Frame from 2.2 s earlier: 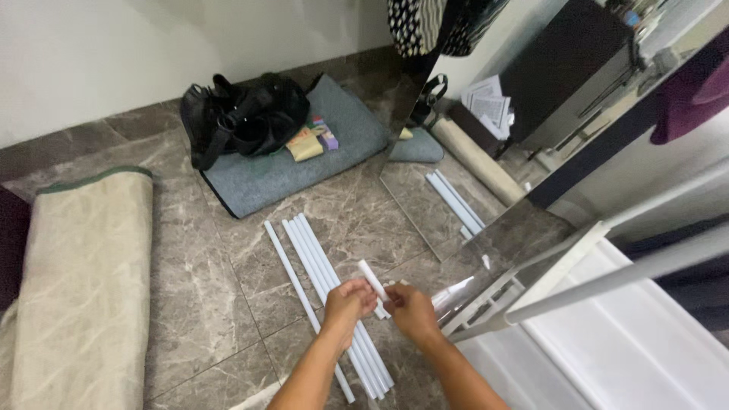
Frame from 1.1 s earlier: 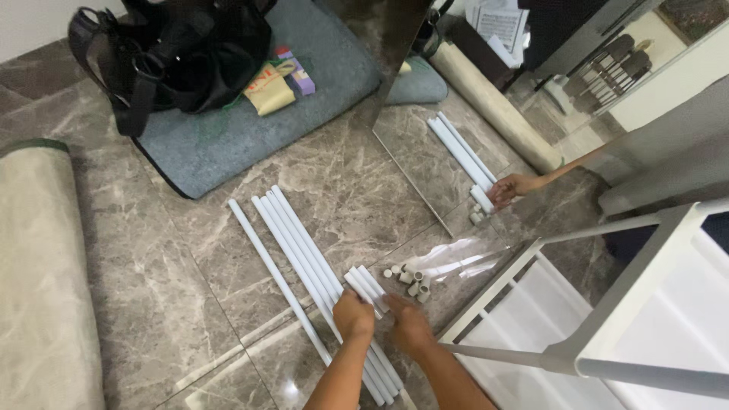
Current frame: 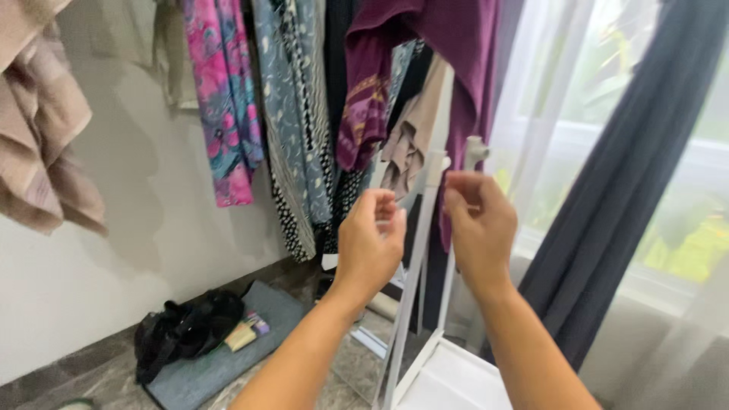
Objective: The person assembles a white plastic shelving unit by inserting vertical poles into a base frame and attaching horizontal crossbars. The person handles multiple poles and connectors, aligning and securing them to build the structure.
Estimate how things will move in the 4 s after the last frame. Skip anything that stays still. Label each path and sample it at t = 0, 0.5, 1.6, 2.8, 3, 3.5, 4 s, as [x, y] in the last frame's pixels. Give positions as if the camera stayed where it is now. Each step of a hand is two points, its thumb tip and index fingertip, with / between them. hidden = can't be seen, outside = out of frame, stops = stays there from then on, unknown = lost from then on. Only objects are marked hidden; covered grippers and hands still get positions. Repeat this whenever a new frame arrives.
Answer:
white plastic T-connector: [436, 166] [436, 155] [429, 156] [435, 160] [444, 144] [448, 141] [451, 138]
long white pole: [409, 290] [410, 299] [408, 321] [435, 181] hidden hidden hidden
left hand: [399, 212]/[391, 198] [438, 178]/[436, 188] [439, 178]/[436, 185] [444, 177]/[442, 189] [445, 179]/[441, 187] [466, 197]/[441, 169] [460, 191]/[448, 182]
right hand: [448, 194]/[449, 180] [434, 152]/[428, 146] [421, 143]/[444, 149] [425, 111]/[432, 137] [428, 129]/[455, 135] [437, 136]/[452, 134] [442, 133]/[451, 131]

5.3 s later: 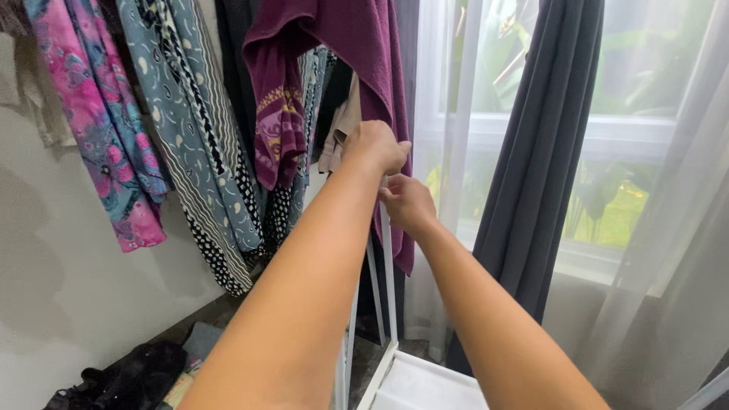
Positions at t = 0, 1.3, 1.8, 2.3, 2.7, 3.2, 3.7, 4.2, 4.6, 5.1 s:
white plastic T-connector: hidden [376, 222] [235, 372] outside outside outside outside outside stops
white plastic T-connector: hidden [313, 163] [232, 389] outside outside hidden hidden hidden hidden hidden
long white pole: hidden [375, 378] [375, 378] [375, 378] [375, 378] [375, 378] [375, 378] [354, 239] [350, 242] [347, 246]
long white pole: [387, 253] [363, 225] stops
left hand: [407, 147]/[385, 144] [310, 170]/[303, 156] [230, 396]/[234, 378] outside outside outside [305, 407]/[308, 385] outside/[337, 409] stops
right hand: [378, 189]/[382, 188] [394, 217]/[391, 194] [247, 364]/[252, 353] outside outside outside [317, 377]/[330, 366] [323, 365]/[340, 366] [326, 361]/[329, 354] [330, 362]/[326, 339]

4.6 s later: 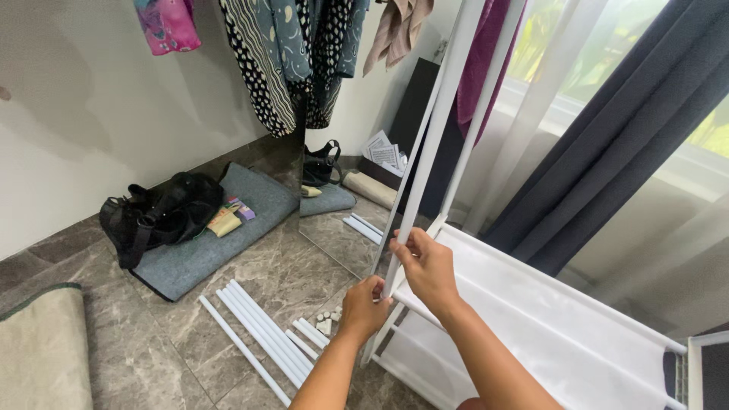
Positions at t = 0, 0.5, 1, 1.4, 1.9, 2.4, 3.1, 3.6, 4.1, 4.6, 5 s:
long white pole: [440, 114] [437, 117] [440, 122] [310, 191] [213, 300] [269, 349] [273, 339] [248, 342] stops
long white pole: [491, 77] [491, 77] [491, 77] [491, 77] [491, 77] [491, 77] [491, 77] [491, 77] [491, 77] [485, 77] [487, 100]
left hand: [391, 300]/[386, 290] [390, 302]/[385, 291] [392, 303]/[383, 293] [339, 278]/[346, 269] [273, 339]/[276, 343] [236, 399]/[239, 382] [259, 397]/[259, 382] [265, 368]/[269, 353] [385, 265]/[385, 250] [417, 269]/[419, 244] [417, 265]/[424, 242]
right hand: [394, 243]/[395, 236] [396, 244]/[393, 221] [393, 235]/[401, 227] [352, 290]/[350, 270] [286, 375]/[283, 354] [303, 379]/[301, 361] [295, 369]/[289, 355] [274, 335]/[268, 324] [416, 201]/[424, 198] [443, 172]/[461, 172] [451, 170]/[466, 174]

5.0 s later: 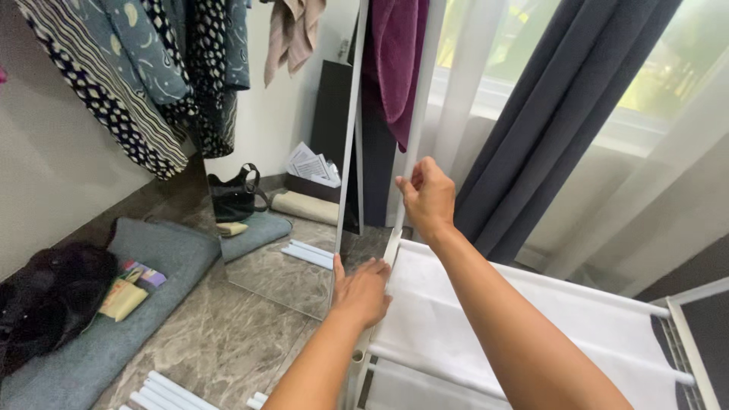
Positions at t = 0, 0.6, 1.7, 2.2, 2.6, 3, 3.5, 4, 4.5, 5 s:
long white pole: [424, 85] [417, 85] [288, 149] [191, 409] outside outside outside outside outside hidden
left hand: [385, 299]/[385, 267] [370, 294]/[382, 275] [351, 296]/[357, 272] outside/[232, 403] outside outside outside outside outside [331, 252]/[347, 249]
right hand: [397, 178]/[415, 178] [392, 175]/[412, 181] [329, 230]/[332, 200] outside/[254, 409] outside outside outside outside outside [333, 270]/[309, 248]

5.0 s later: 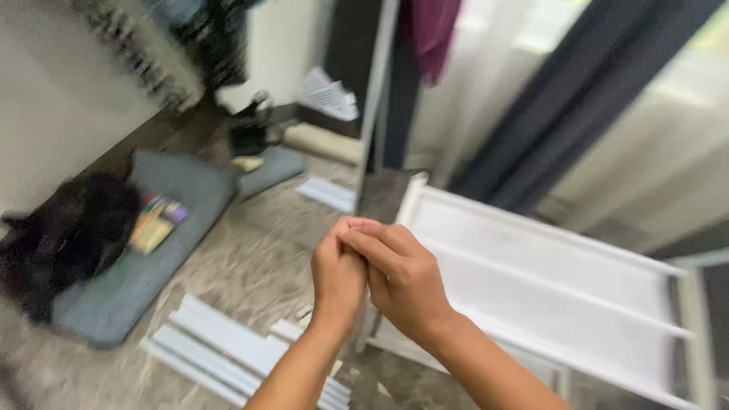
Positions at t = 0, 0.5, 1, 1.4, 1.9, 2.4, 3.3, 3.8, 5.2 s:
left hand: [359, 232]/[374, 230] outside outside outside outside outside outside outside outside

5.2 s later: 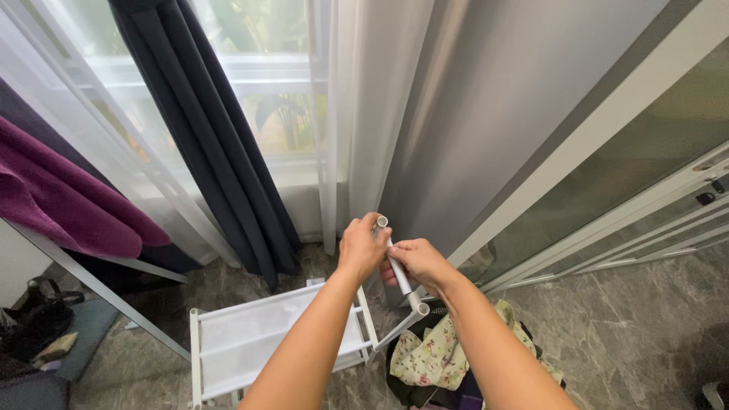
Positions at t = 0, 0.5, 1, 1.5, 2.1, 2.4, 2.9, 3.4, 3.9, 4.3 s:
short white tube: [400, 273] [396, 262] [398, 270] [396, 261] [395, 259] [397, 267] [398, 267] [396, 261] [399, 271] [416, 254]
right hand: [390, 247]/[383, 260] [389, 249]/[384, 259] [390, 245]/[384, 256] [387, 245]/[388, 257] [387, 241]/[387, 256] [387, 244]/[387, 260] [388, 245]/[389, 262] [389, 248]/[388, 263] [389, 252]/[389, 267] [404, 239]/[397, 244]

